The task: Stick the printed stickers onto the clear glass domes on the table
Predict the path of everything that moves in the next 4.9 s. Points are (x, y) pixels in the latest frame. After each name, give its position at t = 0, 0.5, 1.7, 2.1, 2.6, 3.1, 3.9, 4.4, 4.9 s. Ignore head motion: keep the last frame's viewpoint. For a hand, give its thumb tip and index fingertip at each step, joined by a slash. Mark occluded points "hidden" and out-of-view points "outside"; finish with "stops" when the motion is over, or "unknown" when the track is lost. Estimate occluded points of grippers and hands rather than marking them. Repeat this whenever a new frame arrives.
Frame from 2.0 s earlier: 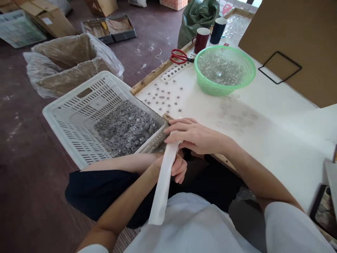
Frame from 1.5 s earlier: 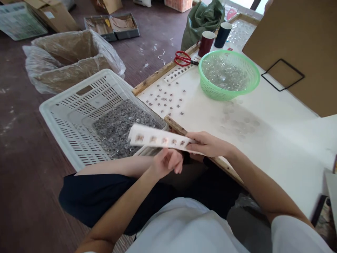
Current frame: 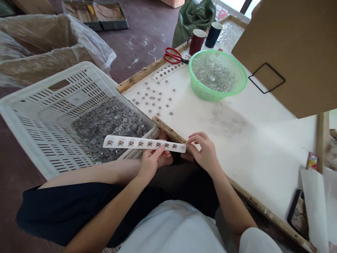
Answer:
white sticker strip: (144, 144) (146, 142) (146, 144) (147, 143) (148, 144) (149, 144) (149, 146) (151, 144) (152, 144)
right hand: (190, 142)/(189, 143) (205, 118)/(206, 118) (181, 141)/(179, 144) (214, 127)/(216, 129) (202, 127)/(199, 128) (199, 127)/(197, 123) (175, 148)/(173, 148) (219, 128)/(221, 129) (216, 130)/(216, 131)

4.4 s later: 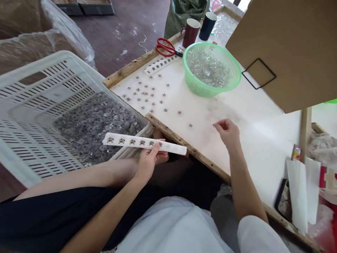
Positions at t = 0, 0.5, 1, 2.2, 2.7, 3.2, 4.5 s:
white sticker strip: (145, 143) (146, 143) (150, 144) (153, 143) (153, 144) (157, 145) (160, 145)
small clear glass dome: hidden (210, 128) hidden (197, 134) stops
right hand: (214, 124)/(216, 125) (211, 127)/(211, 127) (190, 132)/(187, 128) (224, 127)/(225, 128) (209, 130)/(206, 128) (173, 144)/(171, 141) (225, 133)/(227, 134)

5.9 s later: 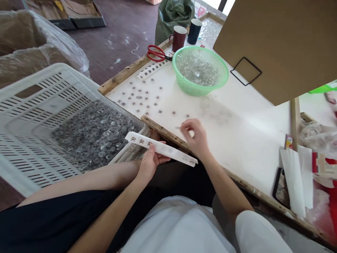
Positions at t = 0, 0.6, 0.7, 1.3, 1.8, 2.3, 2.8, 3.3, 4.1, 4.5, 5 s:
white sticker strip: (161, 148) (162, 148) (163, 148) (166, 152) (166, 155) (166, 156) (163, 151) (164, 152) (166, 154) stops
left hand: (155, 144)/(165, 144) (156, 143)/(166, 144) (156, 143)/(166, 144) (158, 147)/(168, 149) (170, 153)/(171, 157) (171, 153)/(171, 154) (167, 150)/(167, 151) (168, 149)/(167, 152) (169, 152)/(169, 154) (171, 154)/(170, 157) (169, 152)/(168, 153)
right hand: (183, 128)/(182, 129) (203, 114)/(204, 115) (202, 115)/(203, 115) (169, 134)/(169, 134) (158, 148)/(160, 144) (163, 144)/(164, 144) (185, 124)/(186, 126) (213, 114)/(215, 115) (202, 122)/(201, 122) (155, 140)/(157, 138) (167, 134)/(169, 135)

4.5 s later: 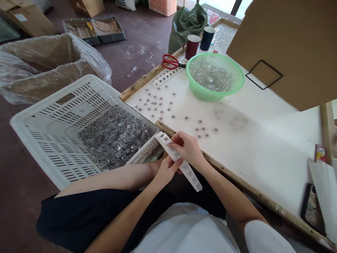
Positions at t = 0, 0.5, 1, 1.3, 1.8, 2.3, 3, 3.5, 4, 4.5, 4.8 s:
right hand: (169, 144)/(171, 142) (181, 139)/(183, 140) (238, 121)/(241, 122) (238, 128)/(240, 127) (231, 131)/(231, 130) (231, 133)/(229, 134) (228, 136)/(227, 136) (232, 134)/(236, 136) (227, 134)/(231, 136) (222, 135)/(226, 133) (199, 135)/(199, 135)

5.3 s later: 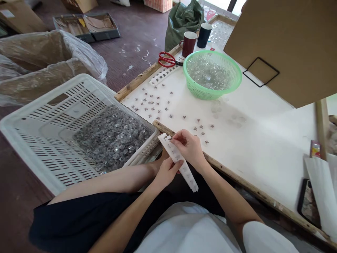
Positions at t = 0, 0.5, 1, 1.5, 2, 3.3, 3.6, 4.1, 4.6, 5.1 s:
white sticker strip: (179, 162) (179, 161) (179, 160) (180, 161) (180, 162) (178, 162) (182, 165) (175, 168) (179, 176) (182, 181)
left hand: (183, 161)/(182, 164) (184, 161)/(183, 164) (184, 159)/(183, 162) (185, 161)/(183, 163) (184, 161)/(182, 164) (183, 159)/(178, 158) (187, 162)/(180, 161) (179, 164)/(173, 161) (183, 173)/(176, 170) (186, 177)/(180, 176)
right hand: (172, 141)/(174, 141) (234, 117)/(238, 120) (232, 121)/(234, 122) (218, 126)/(219, 121) (182, 130)/(184, 113) (234, 119)/(227, 116) (226, 119)/(221, 117) (217, 116)/(214, 116) (240, 118)/(237, 113) (227, 115)/(223, 111)

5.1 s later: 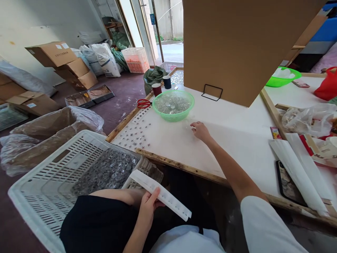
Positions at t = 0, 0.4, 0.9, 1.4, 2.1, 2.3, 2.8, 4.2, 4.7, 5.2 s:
white sticker strip: (162, 194) (160, 196) (168, 186) (168, 171) (172, 165) (171, 165) (165, 184) (298, 161) (296, 159) (296, 159)
white sticker strip: hidden hidden hidden hidden hidden hidden hidden hidden (171, 155) (154, 148)
left hand: (162, 188)/(162, 191) (161, 189)/(160, 192) (166, 179)/(167, 183) (166, 166)/(168, 170) (171, 160)/(173, 164) (170, 160)/(172, 163) (163, 165)/(166, 171) unknown
right hand: (194, 129)/(191, 126) (192, 129)/(192, 131) (184, 129)/(182, 125) (190, 124)/(190, 123) (187, 130)/(182, 127) (184, 128)/(180, 128) (177, 133)/(174, 130) (307, 168)/(309, 175) (187, 162)/(184, 151) (179, 153)/(179, 151)

